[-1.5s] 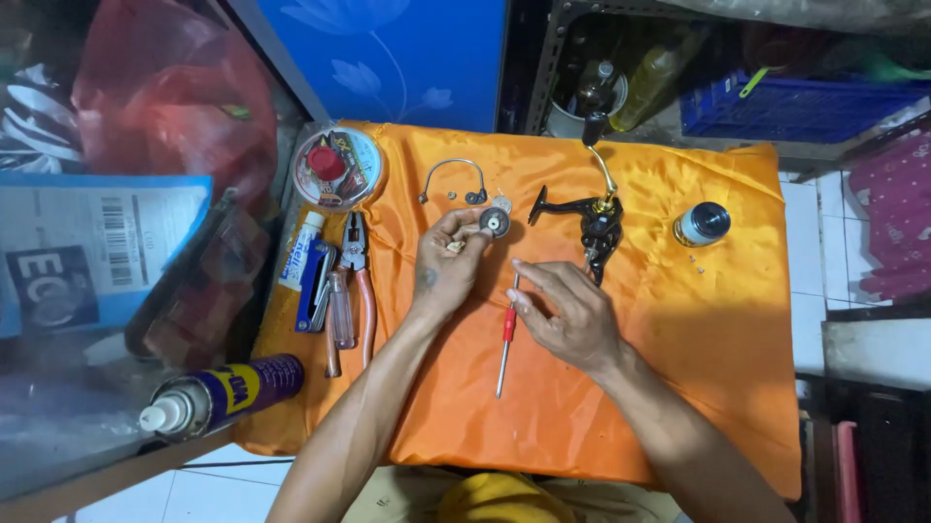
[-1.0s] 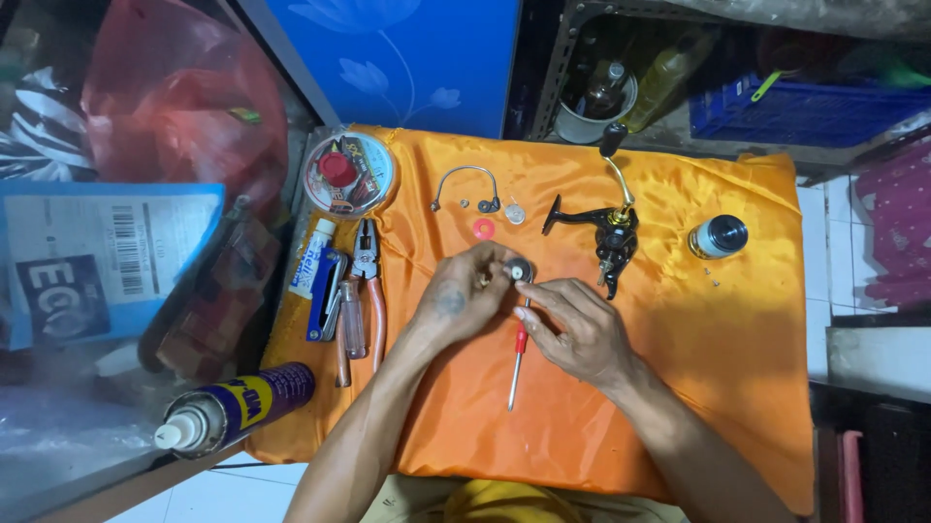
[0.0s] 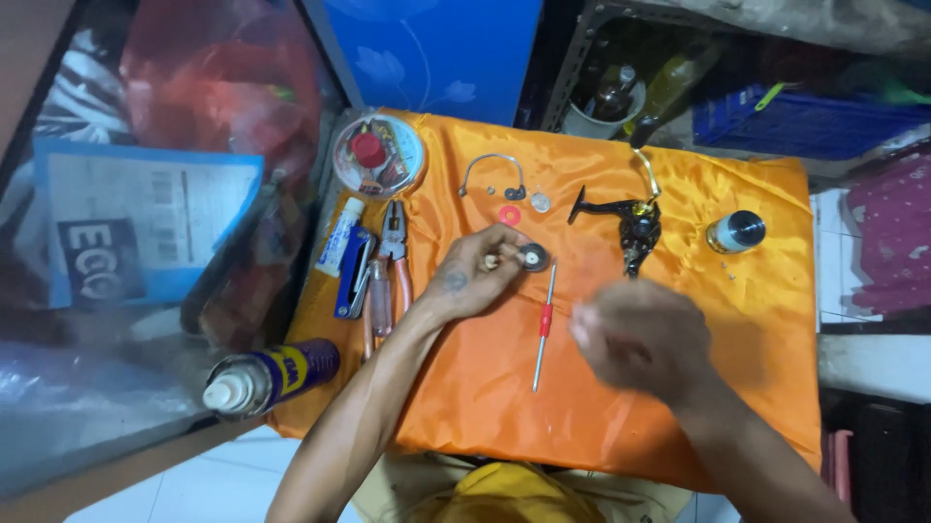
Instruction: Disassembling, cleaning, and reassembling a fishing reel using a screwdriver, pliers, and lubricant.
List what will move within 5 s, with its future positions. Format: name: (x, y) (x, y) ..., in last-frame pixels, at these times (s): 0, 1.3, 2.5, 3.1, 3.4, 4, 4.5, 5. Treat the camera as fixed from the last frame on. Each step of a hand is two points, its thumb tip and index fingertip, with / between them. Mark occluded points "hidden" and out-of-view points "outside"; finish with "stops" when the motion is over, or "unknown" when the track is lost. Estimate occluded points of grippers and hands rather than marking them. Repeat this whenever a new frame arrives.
round black reel rotor: (532, 259) (524, 290) (517, 265) (523, 285) stops
red-handled screwdriver: (545, 320) (545, 320) (545, 320) (552, 333) (609, 255) (585, 293) (578, 318) (567, 310)
curved metal bail wire: (493, 157) (487, 192) (530, 190) stops
left hand: (519, 262)/(526, 244) (517, 291)/(518, 283) (505, 267)/(517, 255) (512, 291)/(527, 279) (517, 289)/(534, 278) (512, 291)/(523, 282) stops
right hand: (573, 330)/(590, 326) (490, 195)/(489, 190) (581, 251)/(581, 248) (565, 337)/(553, 321) (587, 254)/(568, 264) (559, 285)/(546, 279) (549, 299)/(555, 302) (537, 298)/(544, 299)

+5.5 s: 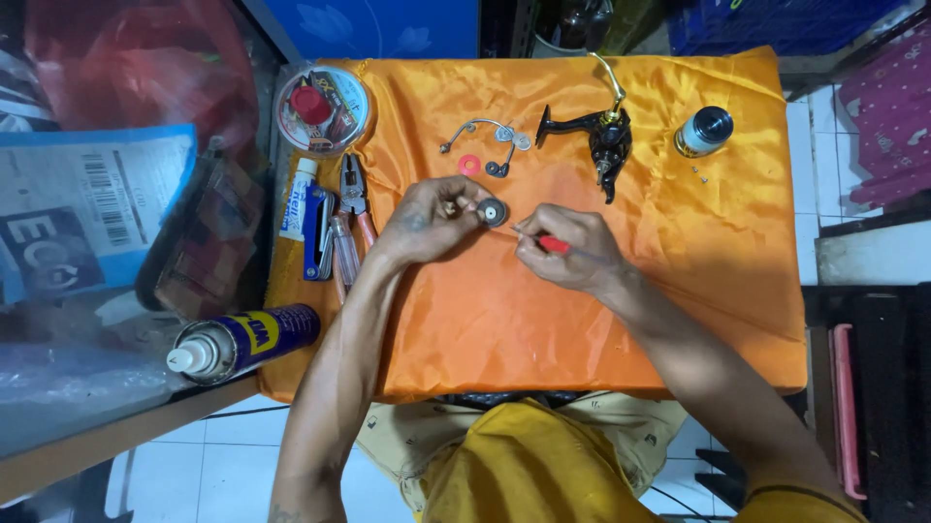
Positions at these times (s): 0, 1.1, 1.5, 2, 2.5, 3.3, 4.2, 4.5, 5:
round black reel rotor: (492, 212) (477, 184) (488, 205) (490, 204) (490, 204) (475, 181) (479, 213) (486, 219) (491, 220)
red-handled screwdriver: (554, 244) (593, 218) (556, 231) (551, 229) (546, 231) (551, 239) (517, 262) stops
left hand: (483, 218)/(492, 204) (466, 191)/(469, 175) (472, 212)/(472, 208) (484, 222)/(492, 186) (494, 226)/(490, 192) (472, 189)/(479, 162) (487, 225)/(478, 205) (494, 230)/(489, 208) (505, 231)/(495, 208)
right hand: (520, 236)/(528, 237) (552, 196)/(527, 191) (516, 225)/(517, 217) (513, 220)/(517, 217) (510, 223)/(514, 221) (520, 218)/(509, 214) (513, 222)/(501, 212) (515, 227)/(503, 219) (513, 229)/(506, 211)

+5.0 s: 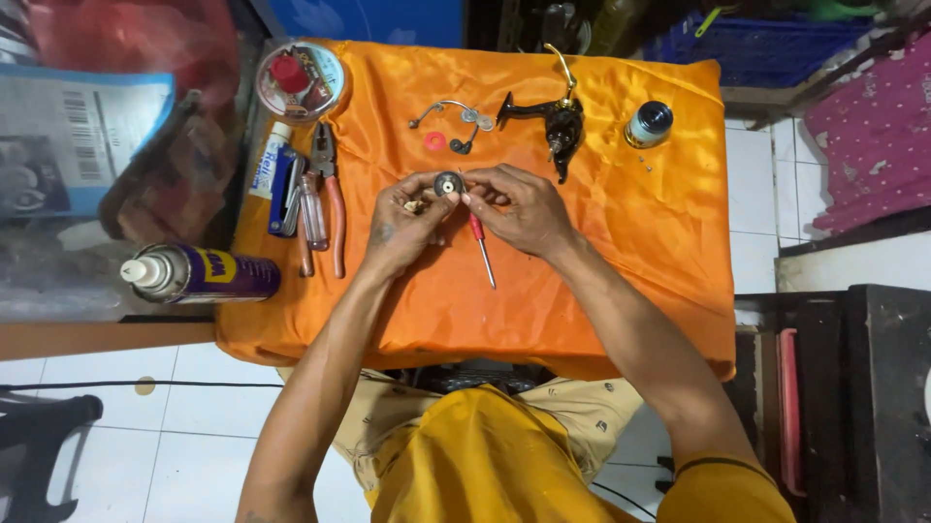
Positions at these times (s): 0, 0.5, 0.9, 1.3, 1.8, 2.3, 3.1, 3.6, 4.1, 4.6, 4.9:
round black reel rotor: (448, 186) (451, 186) (437, 191) (465, 177) (469, 171) (436, 185) (458, 187) (471, 199) (468, 197) (458, 192) (458, 189)
red-handled screwdriver: (476, 227) (476, 227) (476, 227) (476, 227) (476, 227) (475, 221) (522, 192) (503, 181) (526, 199) stops
left hand: (460, 197)/(454, 177) (452, 194)/(452, 176) (432, 195)/(440, 193) (460, 185)/(467, 180) (457, 176)/(461, 169) (427, 189)/(433, 182) (448, 185)/(451, 180) (460, 194)/(468, 193) (458, 196)/(465, 190) (448, 190)/(457, 187) (451, 189)/(456, 188)
right hand: (468, 195)/(461, 177) (466, 200)/(460, 173) (451, 215)/(442, 180) (467, 200)/(462, 150) (476, 185)/(470, 145) (460, 221)/(449, 199) (508, 173)/(493, 159) (496, 179)/(495, 153) (497, 203)/(491, 193) (491, 202)/(486, 201) (490, 201)/(490, 202)

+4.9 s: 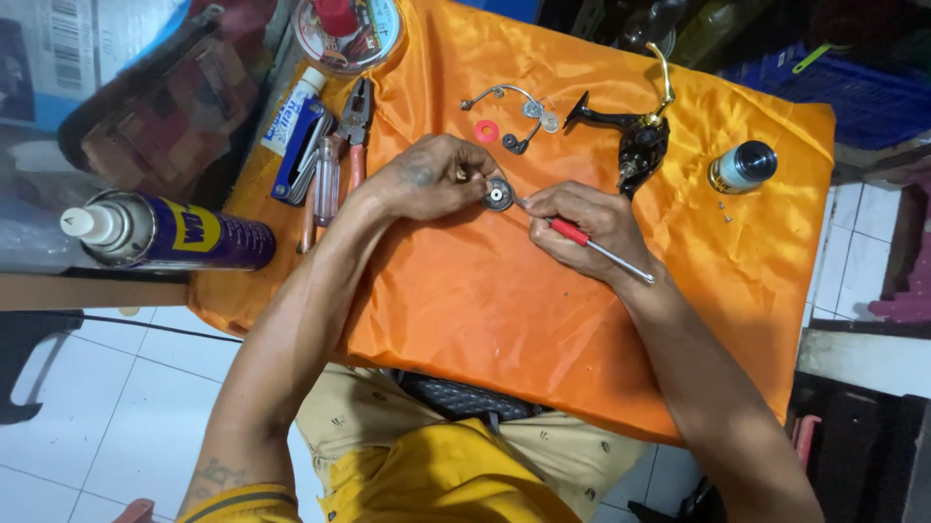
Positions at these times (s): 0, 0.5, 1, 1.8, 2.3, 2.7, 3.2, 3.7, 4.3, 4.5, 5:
right hand: (530, 217)/(530, 219) (528, 218)/(531, 222) (530, 213)/(532, 220) (527, 211)/(533, 214) (527, 209)/(534, 209) (527, 211)/(535, 214) (522, 221)/(529, 223) stops

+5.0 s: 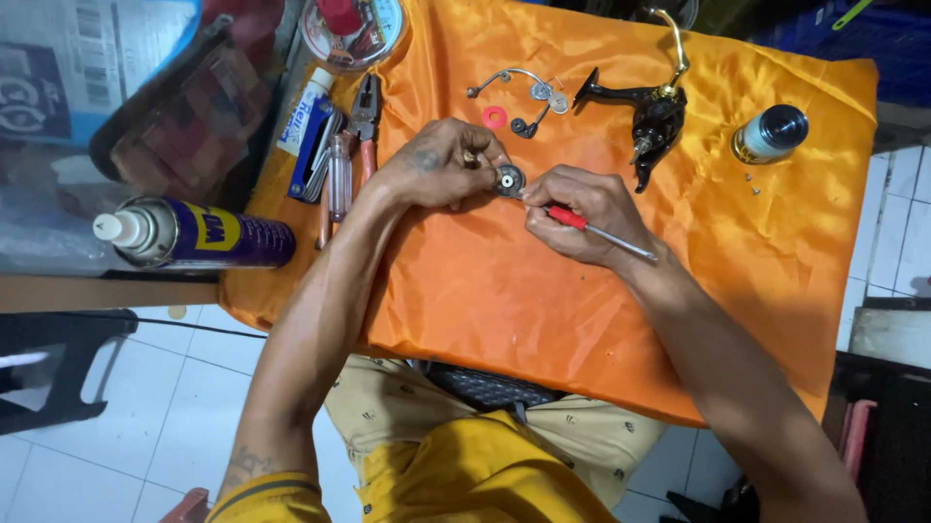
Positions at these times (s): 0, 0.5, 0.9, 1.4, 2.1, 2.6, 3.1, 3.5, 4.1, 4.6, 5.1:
round black reel rotor: (508, 182) (507, 182) (507, 182) (505, 182) (508, 183) (501, 156) (536, 134) (531, 130) (530, 120) (529, 130) (529, 131)
red-handled screwdriver: (566, 216) (562, 219) (574, 217) (572, 217) (563, 218) (557, 232) (535, 247) stops
WD-40 spray can: (204, 234) (204, 234) (204, 234) (204, 234) (204, 234) (204, 234) (204, 234) (204, 234) (648, 139) (580, 165) (579, 170)
left hand: (491, 179)/(499, 177) (488, 182)/(498, 182) (490, 182)/(498, 185) (489, 182)/(495, 184) (493, 183)/(499, 184) (489, 153)/(497, 150) (528, 129)/(544, 115) (516, 131)/(534, 120) (516, 125)/(529, 117) (511, 129)/(524, 129) (513, 126)/(525, 130)
right hand: (528, 207)/(535, 212) (523, 206)/(530, 215) (536, 205)/(544, 216) (531, 206)/(541, 216) (521, 209)/(527, 211) (561, 214)/(553, 204) (435, 242)/(399, 197) (191, 294)/(132, 228) (617, 150)/(703, 9) (550, 186)/(538, 106) (552, 192)/(537, 113)

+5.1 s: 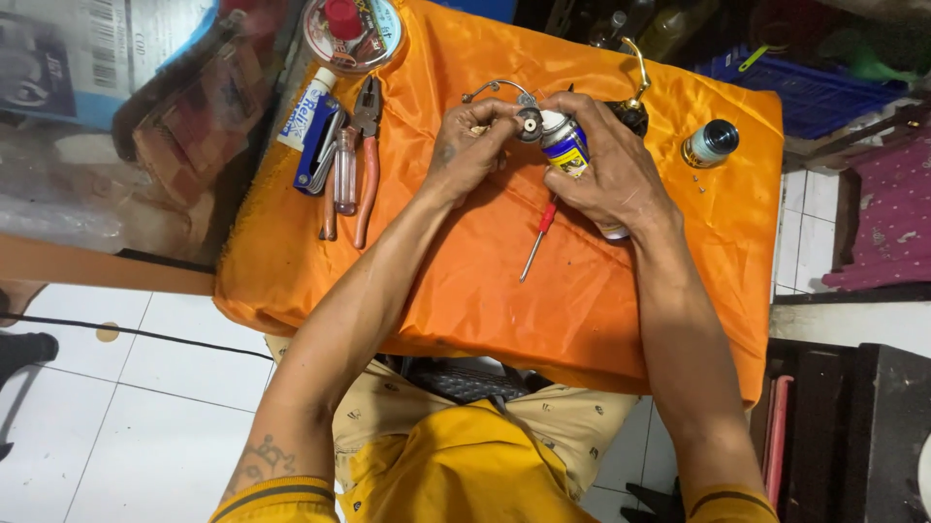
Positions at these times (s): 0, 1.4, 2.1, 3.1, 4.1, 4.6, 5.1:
round black reel rotor: (529, 125) (523, 117) (523, 119) (527, 173) stops
red-handled screwdriver: (547, 218) (547, 218) (547, 218) (604, 164) (586, 164) (583, 171) (589, 166)
WD-40 spray can: (573, 160) (305, 217) (224, 245) stops
left hand: (515, 120)/(525, 124) (516, 123)/(520, 108) (483, 134)/(479, 153) (510, 171)/(527, 168) (504, 164)/(519, 160) (504, 171)/(517, 172) (504, 169)/(516, 161)
right hand: (556, 175)/(544, 105) (266, 280)/(270, 171) (249, 313)/(230, 162) (572, 178)/(592, 156) (556, 170)/(566, 159) (554, 177)/(561, 166) (557, 172)/(572, 161)

